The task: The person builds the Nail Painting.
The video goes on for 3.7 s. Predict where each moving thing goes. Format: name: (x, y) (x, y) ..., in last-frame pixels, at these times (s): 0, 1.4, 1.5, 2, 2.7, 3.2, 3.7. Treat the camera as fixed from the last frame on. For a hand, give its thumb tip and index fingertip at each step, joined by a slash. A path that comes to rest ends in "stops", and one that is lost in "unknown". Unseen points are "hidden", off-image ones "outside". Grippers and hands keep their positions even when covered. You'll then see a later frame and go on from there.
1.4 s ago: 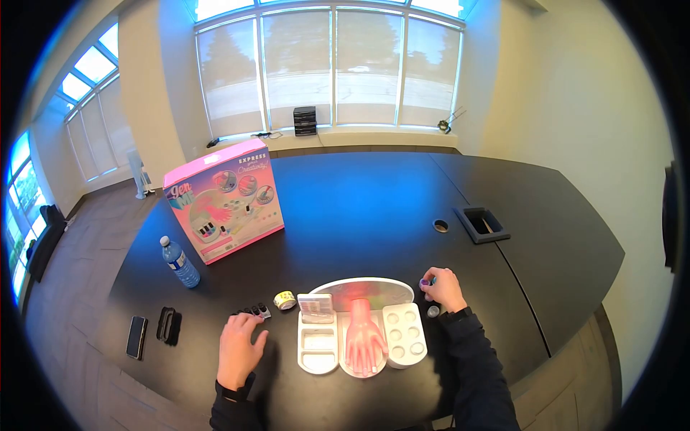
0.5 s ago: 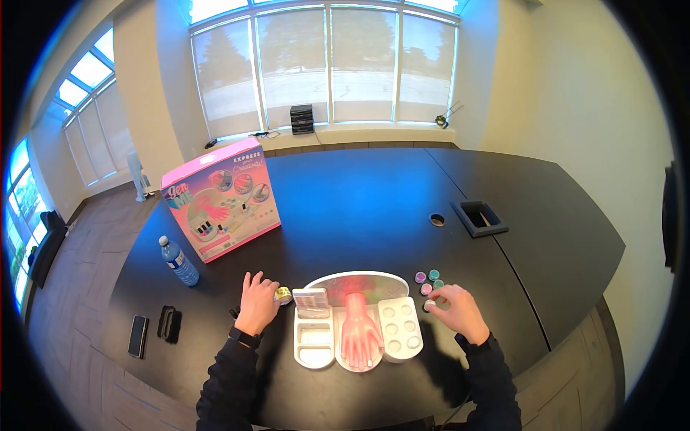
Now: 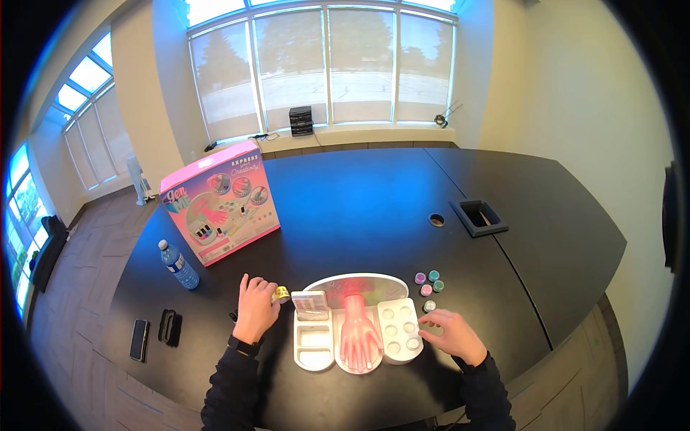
yellow roll of nail forms: (280, 294) (313, 336) stops
purple nail polish bottle: hidden (243, 316) (243, 316) (243, 316) (240, 315) (234, 314) (274, 336)
left hand: (277, 300)/(276, 288) (308, 342)/(306, 332) (309, 342)/(306, 332) (294, 337)/(289, 329) (238, 317)/(236, 305) (235, 316)/(234, 308) (270, 338)/(268, 327)

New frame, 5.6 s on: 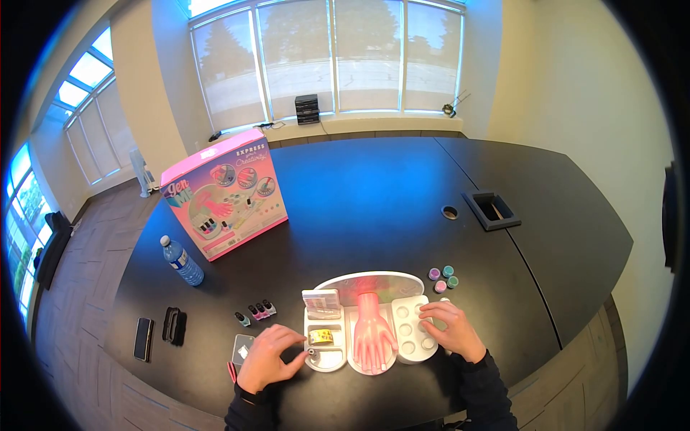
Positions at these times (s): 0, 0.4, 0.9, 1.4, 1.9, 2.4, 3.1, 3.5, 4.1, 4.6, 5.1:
white nail station with pink practice hand: (370, 323) (370, 323) (370, 323) (370, 323) (369, 324) (368, 319) (363, 302) stops
pink nail polish bottle: (256, 312) (255, 311) (255, 310) (250, 308) (315, 341) (324, 346) (318, 333) stops
left hand: (306, 351)/(302, 340) (259, 311)/(255, 298) (252, 312)/(252, 303) (249, 310)/(246, 300) (311, 345)/(315, 339) (323, 346)/(327, 340) (317, 331)/(319, 325) (317, 330)/(318, 324) (315, 330)/(316, 322) (265, 308)/(262, 292) (260, 310)/(256, 300)

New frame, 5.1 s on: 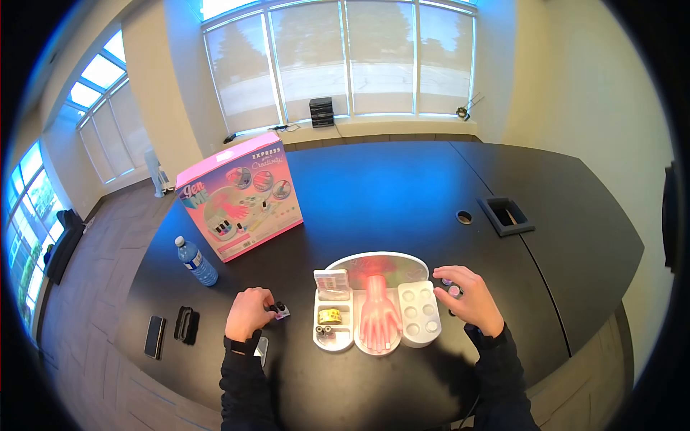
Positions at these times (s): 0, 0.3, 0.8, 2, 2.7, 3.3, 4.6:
pink nail polish bottle: (276, 310) (273, 307) (328, 320) (335, 328) stops
pale nail polish bottle: (282, 309) (282, 309) (282, 309) (282, 309) (283, 309) (284, 310) (345, 326)
left hand: (274, 312)/(270, 302) (271, 310)/(268, 302) (320, 322)/(320, 311) (340, 332)/(335, 324) (300, 305)/(299, 298) (283, 308)/(281, 301) (348, 328)/(347, 321)

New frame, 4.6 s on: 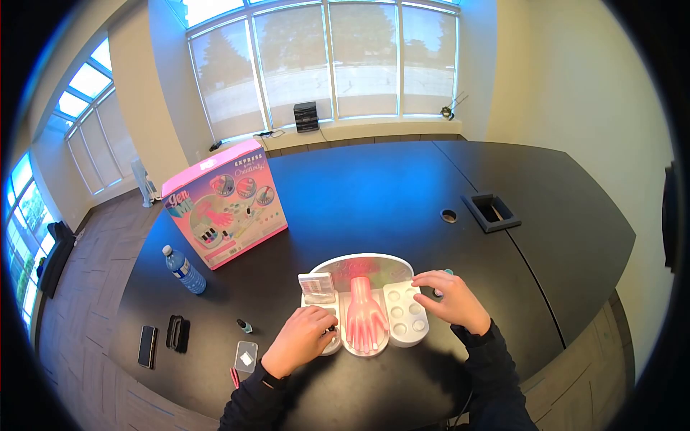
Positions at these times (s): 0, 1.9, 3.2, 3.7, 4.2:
teal nail polish bottle: (245, 325) (244, 326) (306, 342) (310, 341) hidden
left hand: (334, 331)/(333, 323) (238, 317)/(231, 310) (304, 344)/(304, 335) (315, 345)/(315, 337) (317, 343)/(314, 335)

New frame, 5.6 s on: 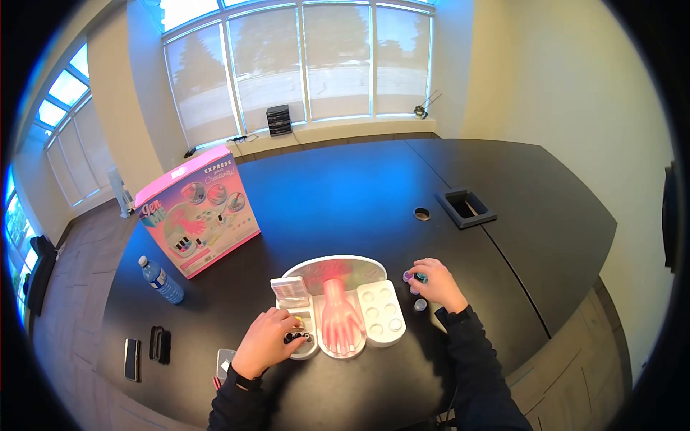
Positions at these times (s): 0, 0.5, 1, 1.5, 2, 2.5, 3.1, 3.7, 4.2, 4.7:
purple glitter jar: (409, 276) (408, 275) (399, 269) (371, 289) (368, 294) stops
teal glitter jar: (420, 277) (420, 277) (420, 277) (420, 277) (420, 277) (420, 277) (422, 274) (422, 271) (406, 271) (387, 288)
left hand: (302, 336)/(295, 327) (271, 314)/(267, 308) (273, 316)/(268, 311) (279, 317)/(274, 307) stops
right hand: (410, 278)/(410, 272) (405, 288)/(405, 279) (400, 284)/(397, 271) (372, 308)/(368, 294) (367, 315)/(365, 301) (368, 312)/(366, 298) (389, 294)/(388, 282) (415, 284)/(419, 273) (406, 284)/(405, 274) (395, 301)/(384, 293)

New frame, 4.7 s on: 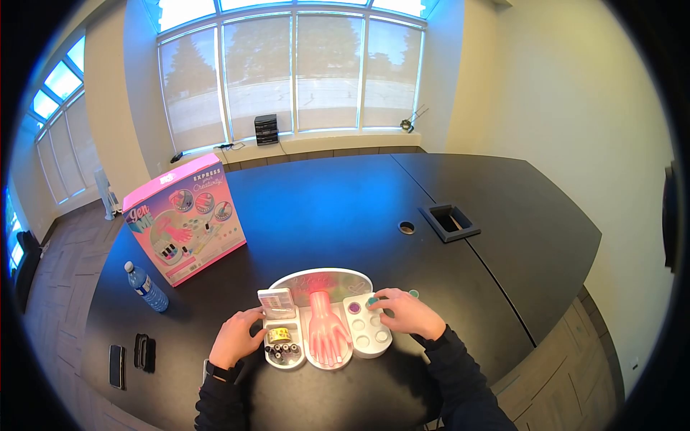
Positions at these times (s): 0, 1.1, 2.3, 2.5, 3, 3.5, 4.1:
pink glitter jar: hidden (401, 300) (381, 302) (370, 312) (359, 322) stops
right hand: (381, 314)/(370, 305) (400, 297)/(399, 290) (377, 303)/(379, 298) (368, 313)/(369, 308) (357, 325)/(359, 319) (357, 323)/(359, 320) (397, 298)/(397, 290)

